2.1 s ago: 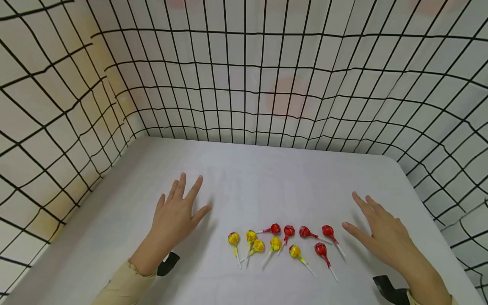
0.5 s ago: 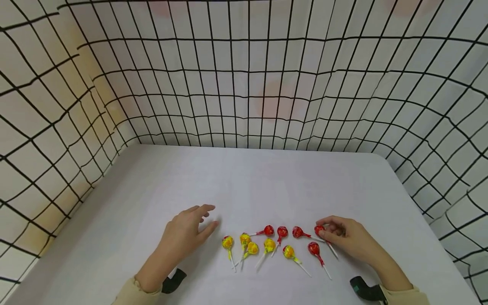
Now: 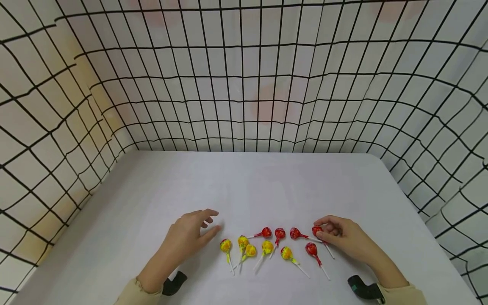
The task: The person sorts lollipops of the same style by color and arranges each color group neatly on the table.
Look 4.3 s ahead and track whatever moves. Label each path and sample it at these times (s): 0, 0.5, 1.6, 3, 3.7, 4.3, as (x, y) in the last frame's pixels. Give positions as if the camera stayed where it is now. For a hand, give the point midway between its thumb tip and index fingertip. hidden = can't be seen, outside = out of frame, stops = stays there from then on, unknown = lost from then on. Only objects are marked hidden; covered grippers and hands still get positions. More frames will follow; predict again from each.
left hand: (223, 222) (241, 220) (269, 231) stops

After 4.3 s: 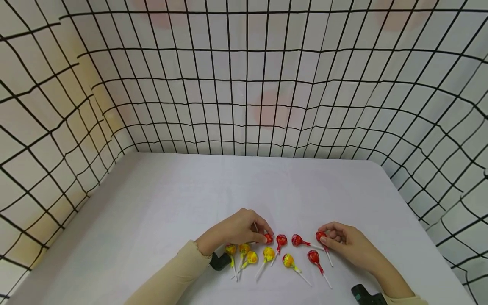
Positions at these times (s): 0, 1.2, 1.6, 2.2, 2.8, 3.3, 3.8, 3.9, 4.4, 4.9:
red lollipop: (323, 241) (321, 215) (318, 199) (306, 180) (301, 177) stops
right hand: (322, 236) (320, 211) (317, 194) (306, 177) (303, 173) stops

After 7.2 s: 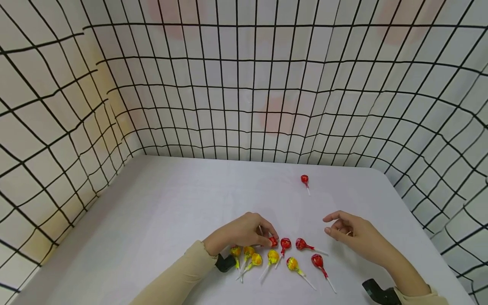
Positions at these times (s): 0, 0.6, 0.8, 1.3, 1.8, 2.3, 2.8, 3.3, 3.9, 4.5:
red lollipop: (272, 242) (272, 242) (272, 242) (273, 242) (272, 242) (273, 241) (273, 241) (271, 232) (272, 218) (280, 195)
left hand: (278, 242) (278, 243) (278, 242) (278, 242) (278, 242) (279, 243) (278, 242) (277, 232) (278, 217) (286, 193)
right hand: (327, 226) (324, 250) (322, 253) (319, 256) (319, 257) stops

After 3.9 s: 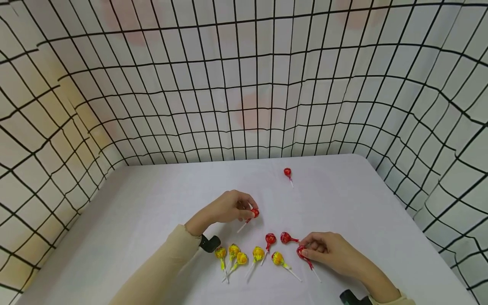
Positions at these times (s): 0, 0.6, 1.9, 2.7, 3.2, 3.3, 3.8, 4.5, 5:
red lollipop: (253, 215) (261, 191) (270, 176) stops
left hand: (259, 213) (266, 189) (273, 173) (277, 174) (277, 174) (277, 174) (276, 173) (275, 171) (275, 177)

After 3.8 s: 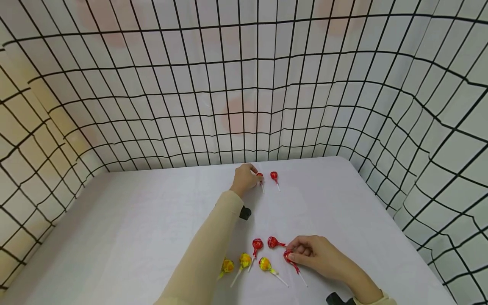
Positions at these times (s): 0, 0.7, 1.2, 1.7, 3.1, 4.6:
left hand: (263, 176) (262, 174) (261, 181) (264, 195) (259, 229) (261, 243)

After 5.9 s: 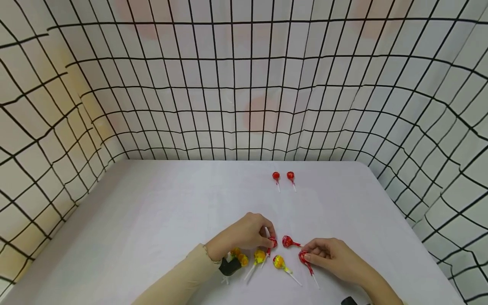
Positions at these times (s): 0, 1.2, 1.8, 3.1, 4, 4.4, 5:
red lollipop: (306, 261) (306, 219) (282, 187) (260, 180) stops
right hand: (306, 256) (307, 214) (284, 182) (262, 174) stops

